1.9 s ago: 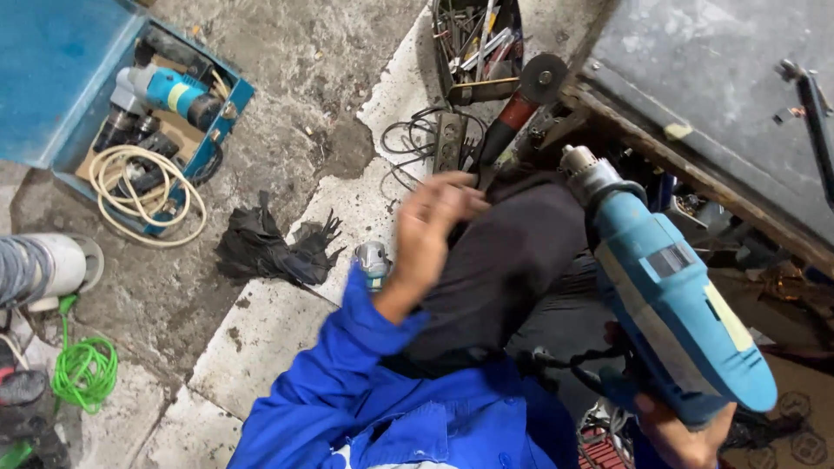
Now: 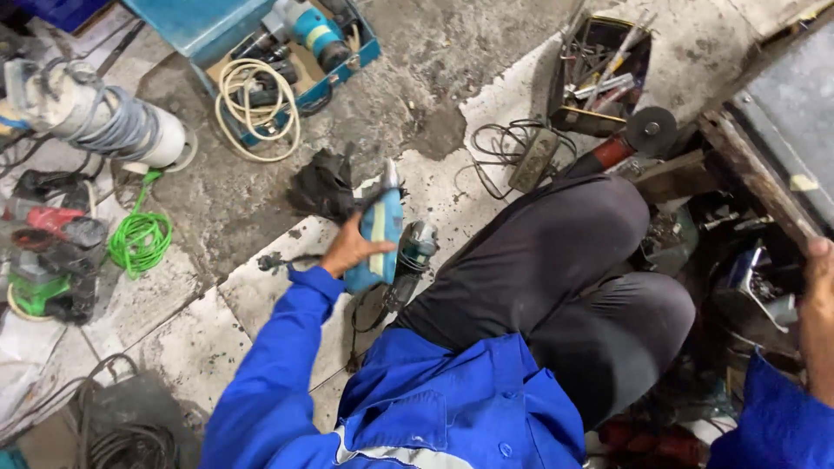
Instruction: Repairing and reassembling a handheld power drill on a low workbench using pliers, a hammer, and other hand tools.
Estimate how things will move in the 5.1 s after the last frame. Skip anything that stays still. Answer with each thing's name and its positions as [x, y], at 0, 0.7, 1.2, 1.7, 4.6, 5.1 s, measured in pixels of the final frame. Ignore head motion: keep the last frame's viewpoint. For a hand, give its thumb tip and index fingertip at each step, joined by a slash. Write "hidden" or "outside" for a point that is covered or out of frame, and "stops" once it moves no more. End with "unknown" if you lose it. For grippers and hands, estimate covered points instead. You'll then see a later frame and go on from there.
light blue drill with masking tape label: [379, 234] [416, 260] [406, 263] hidden hidden hidden
left hand: [395, 247]/[375, 213] [438, 250]/[416, 243] [427, 250]/[406, 226] [432, 240]/[425, 222] unknown
right hand: [819, 248]/[796, 251] [789, 242]/[831, 221] outside [828, 258]/outside outside outside

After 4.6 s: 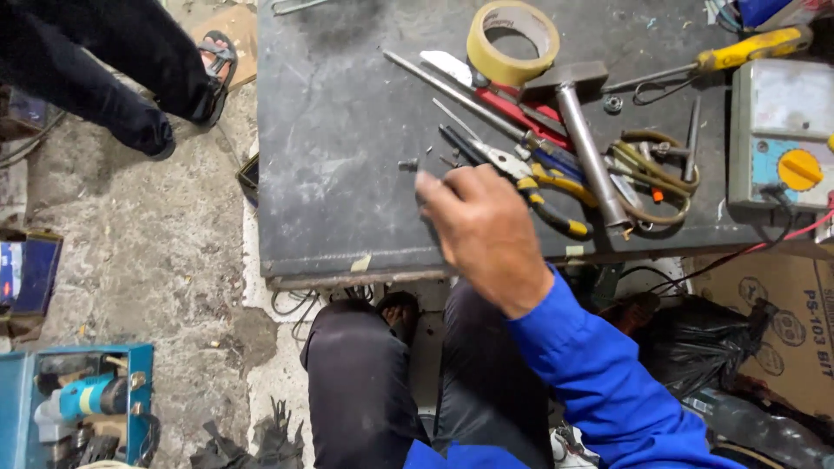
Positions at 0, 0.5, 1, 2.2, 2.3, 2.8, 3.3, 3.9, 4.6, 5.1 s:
right hand: [427, 203]/[425, 182] [436, 184]/[440, 180] [442, 200]/[435, 192] [462, 203]/[445, 194] [463, 202]/[445, 193] [477, 189]/[465, 184] [685, 314]/[659, 303] [506, 435]/[536, 388] [568, 400]/[580, 409] [509, 430]/[519, 412]

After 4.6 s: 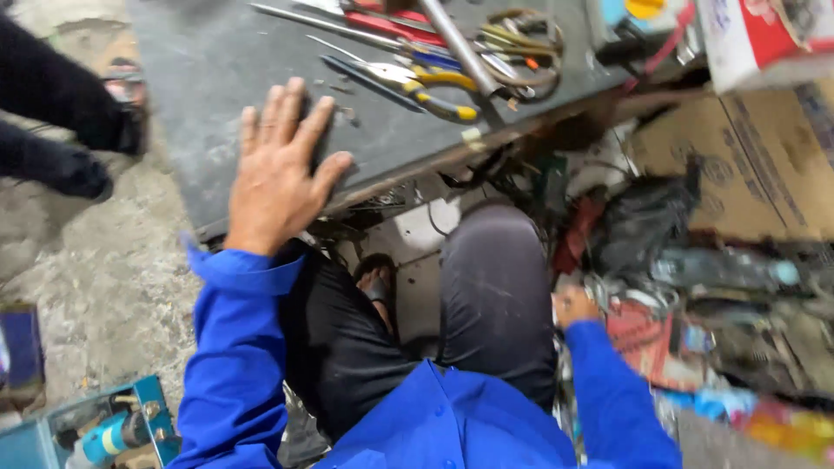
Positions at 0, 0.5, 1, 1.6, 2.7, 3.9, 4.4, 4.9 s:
worn teal drill with mixing rod and grey cord: [549, 185] [549, 185] [549, 185] [549, 185] [554, 180] [603, 190] [678, 210] outside
left hand: [350, 156]/[328, 97] [365, 155]/[341, 92] [403, 131]/[349, 49] [420, 80]/[361, 4] [398, 51]/[412, 46] [423, 51]/[432, 38] [432, 50]/[438, 34] [430, 58]/[433, 50]
right hand: [552, 296]/[565, 301] [508, 340]/[515, 324] [540, 263]/[552, 264] [531, 221]/[548, 215] [566, 186]/[581, 174] [586, 217]/[625, 213] [647, 227]/[724, 246] [772, 331]/outside

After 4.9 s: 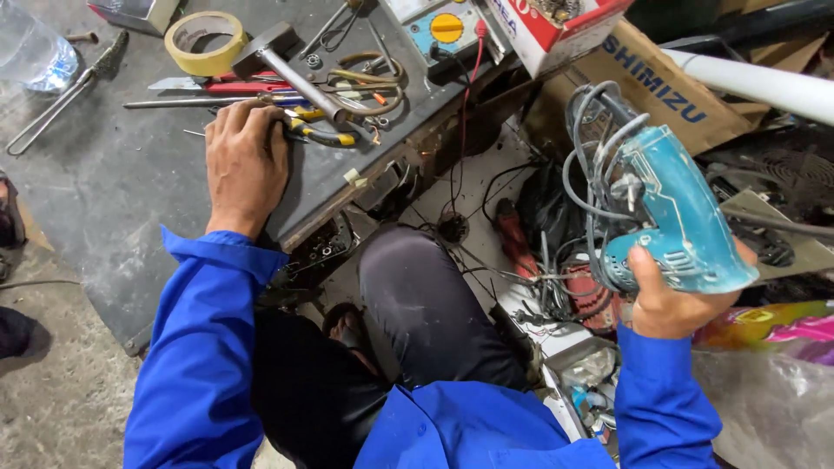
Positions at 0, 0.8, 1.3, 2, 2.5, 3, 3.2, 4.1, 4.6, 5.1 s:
worn teal drill with mixing rod and grey cord: [671, 208] [608, 174] [506, 180] [371, 188] [300, 216] [244, 264] [211, 262] [251, 290] [271, 279] [209, 295]
left hand: [279, 125]/[280, 118] [541, 245]/[544, 124] unknown
right hand: [638, 252]/[714, 238] [609, 213]/[678, 115] [538, 185]/[530, 165] [475, 245]/[479, 242] [500, 280]/[502, 277] [473, 268]/[469, 235] [477, 263]/[472, 236] [512, 227]/[519, 230] [484, 264]/[486, 255] [277, 407]/[291, 255]

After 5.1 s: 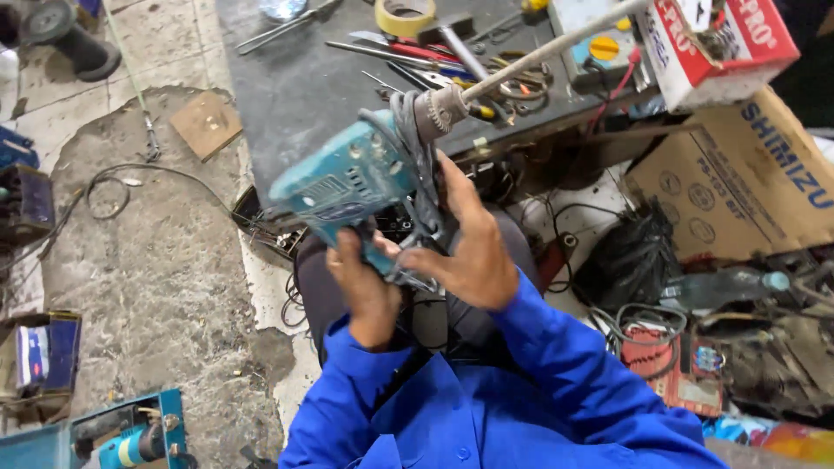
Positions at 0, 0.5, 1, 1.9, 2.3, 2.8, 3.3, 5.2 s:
worn teal drill with mixing rod and grey cord: [358, 176] [357, 212] [338, 198] [292, 207] [293, 204] [334, 203] [368, 220] [301, 221]
left hand: [343, 228]/[355, 235] [378, 251]/[380, 245] [287, 261]/[312, 206] [278, 197]/[285, 174] [321, 195]/[293, 168] [367, 205]/[336, 165] [380, 228]/[373, 176] [286, 209]/[279, 146]
right hand: [394, 258]/[443, 154] [340, 231]/[371, 148] [348, 230]/[347, 143] [427, 212]/[404, 180] [500, 158]/[504, 151] [392, 227]/[380, 197] [366, 164]/[368, 180] [690, 201]/[696, 232]

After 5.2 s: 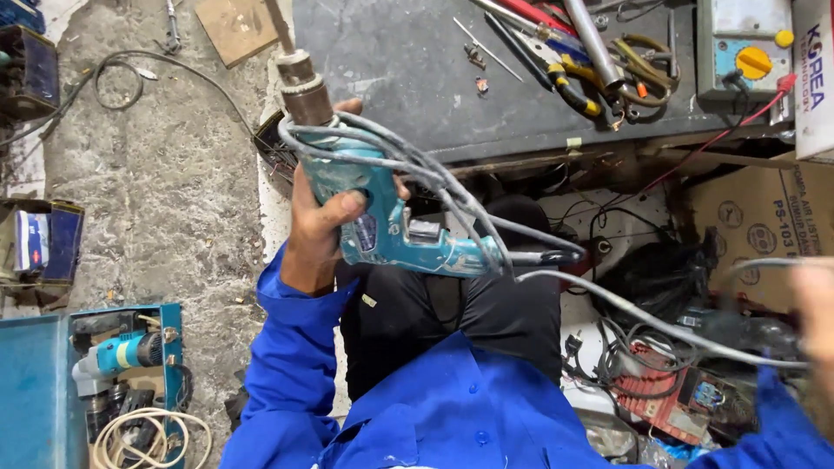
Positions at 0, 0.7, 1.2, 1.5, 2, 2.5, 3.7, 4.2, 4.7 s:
worn teal drill with mixing rod and grey cord: [358, 195] [414, 212] [447, 230] [460, 232] [403, 234] [348, 211] [287, 194] [279, 258] [186, 189]
left hand: [363, 199]/[356, 104] [435, 230]/[429, 156] [467, 277]/[478, 180] [482, 278]/[506, 188] [396, 314]/[470, 232] [337, 299]/[394, 226] [292, 268]/[327, 186] [286, 318]/[339, 223] [203, 235]/[201, 116]
right hand: [806, 275]/[795, 308] [702, 270]/[662, 278] [553, 220]/[549, 199] [508, 232]/[503, 160] [697, 160]/[710, 143] [769, 325]/[765, 342] [714, 212]/[680, 220] unknown

